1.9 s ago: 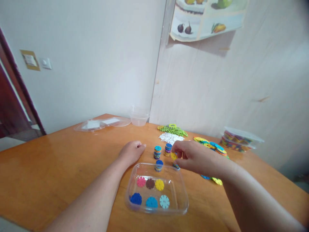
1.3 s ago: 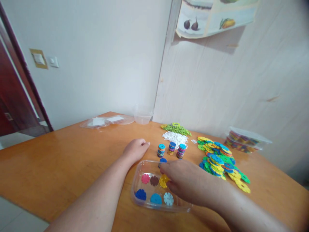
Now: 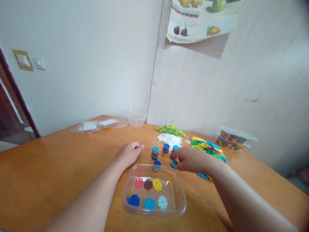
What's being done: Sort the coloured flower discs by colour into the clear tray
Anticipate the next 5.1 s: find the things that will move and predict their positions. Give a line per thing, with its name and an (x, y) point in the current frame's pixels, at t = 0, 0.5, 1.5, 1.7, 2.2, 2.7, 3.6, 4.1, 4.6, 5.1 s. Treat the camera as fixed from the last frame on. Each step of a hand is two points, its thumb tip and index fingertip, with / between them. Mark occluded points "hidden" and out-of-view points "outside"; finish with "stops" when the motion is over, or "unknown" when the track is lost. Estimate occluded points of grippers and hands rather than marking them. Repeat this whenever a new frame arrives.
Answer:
turquoise flower disc: (175, 163) (174, 159) (150, 201) stops
brown flower disc: hidden hidden (175, 164) (175, 164) (175, 164) (175, 164) (175, 163) (169, 155) (147, 182) (147, 184)
right hand: (181, 166)/(177, 163) (178, 164)/(176, 162) (160, 204)/(152, 202) (159, 194)/(150, 198) (160, 186)/(151, 192) (179, 162)/(177, 160) (179, 167)/(176, 166) (173, 161)/(168, 159) (153, 187)/(151, 186) (154, 188)/(150, 185)

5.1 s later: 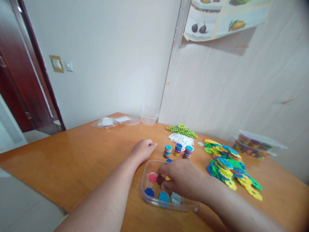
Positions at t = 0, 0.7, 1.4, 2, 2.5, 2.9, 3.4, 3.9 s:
yellow flower disc: hidden hidden (188, 163) (188, 161) (172, 177) (170, 180) stops
right hand: (167, 184)/(163, 181) (170, 182)/(163, 184) (196, 161)/(190, 159) (192, 164)/(186, 158) (179, 180)/(172, 178) (177, 182)/(169, 179) stops

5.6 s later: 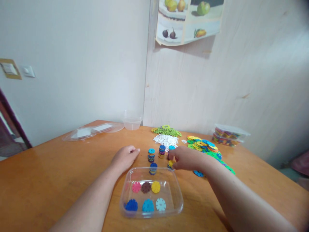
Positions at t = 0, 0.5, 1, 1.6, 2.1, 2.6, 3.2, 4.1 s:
yellow flower disc: (171, 163) (157, 180) (156, 187) (156, 187) (156, 187) hidden hidden hidden
yellow flower disc: hidden hidden hidden (170, 164) (171, 156) (156, 184) (154, 186) (154, 188)
right hand: (177, 167)/(170, 162) (165, 182)/(160, 181) (164, 183)/(157, 181) (175, 168)/(171, 164) (175, 161)/(171, 158) (160, 188)/(158, 187) (155, 182)/(151, 188) (156, 188)/(149, 193)

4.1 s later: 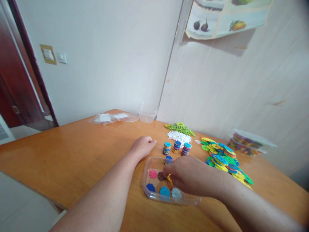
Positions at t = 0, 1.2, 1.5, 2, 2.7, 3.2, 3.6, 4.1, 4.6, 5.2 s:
yellow flower disc: (169, 178) (171, 175) (171, 175) (171, 175) (171, 175) (171, 173) (173, 174) (175, 174) stops
left hand: (156, 142)/(151, 148) (156, 142)/(151, 148) (156, 141)/(151, 147) (151, 125)/(147, 128) (174, 176)/(169, 181) (174, 180)/(167, 179) (174, 179)/(169, 179) (174, 181)/(170, 180) (178, 182)/(174, 182) (168, 137)/(160, 140)
right hand: (173, 177)/(166, 180) (192, 160)/(187, 162) (202, 172)/(197, 176) (200, 175)/(191, 167) (199, 187)/(189, 173) (199, 187)/(188, 174) (198, 187)/(188, 174) (198, 187)/(188, 174) (199, 187)/(189, 174) (199, 186)/(189, 168)

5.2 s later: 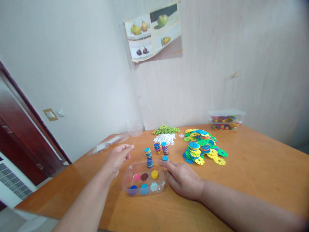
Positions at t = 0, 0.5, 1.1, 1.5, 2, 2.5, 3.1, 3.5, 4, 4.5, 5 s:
turquoise flower disc: (165, 159) (165, 159) (165, 159) (165, 158) (165, 153) (143, 179) (143, 189) stops
left hand: (134, 147)/(134, 151) (129, 149)/(129, 154) (134, 151)/(135, 156) stops
right hand: (170, 176)/(160, 165) (175, 163)/(169, 156) (167, 160)/(166, 156) (165, 162)/(165, 158) (165, 157)/(165, 154) (148, 185)/(142, 182) (149, 185)/(142, 186) (147, 181)/(141, 187) (151, 155)/(148, 155) (166, 162)/(165, 156) (166, 163)/(166, 160)

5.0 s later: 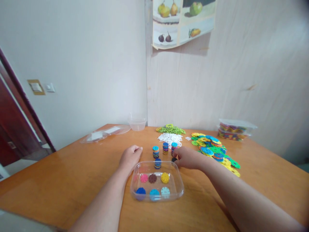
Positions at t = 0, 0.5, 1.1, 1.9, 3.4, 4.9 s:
black flower disc: (174, 159) (168, 158) (169, 182) (169, 192) hidden hidden
right hand: (176, 166)/(176, 162) (175, 164)/(168, 161) (176, 188)/(173, 182) (173, 187)/(169, 190) (171, 189)/(171, 192) (173, 189)/(175, 186)

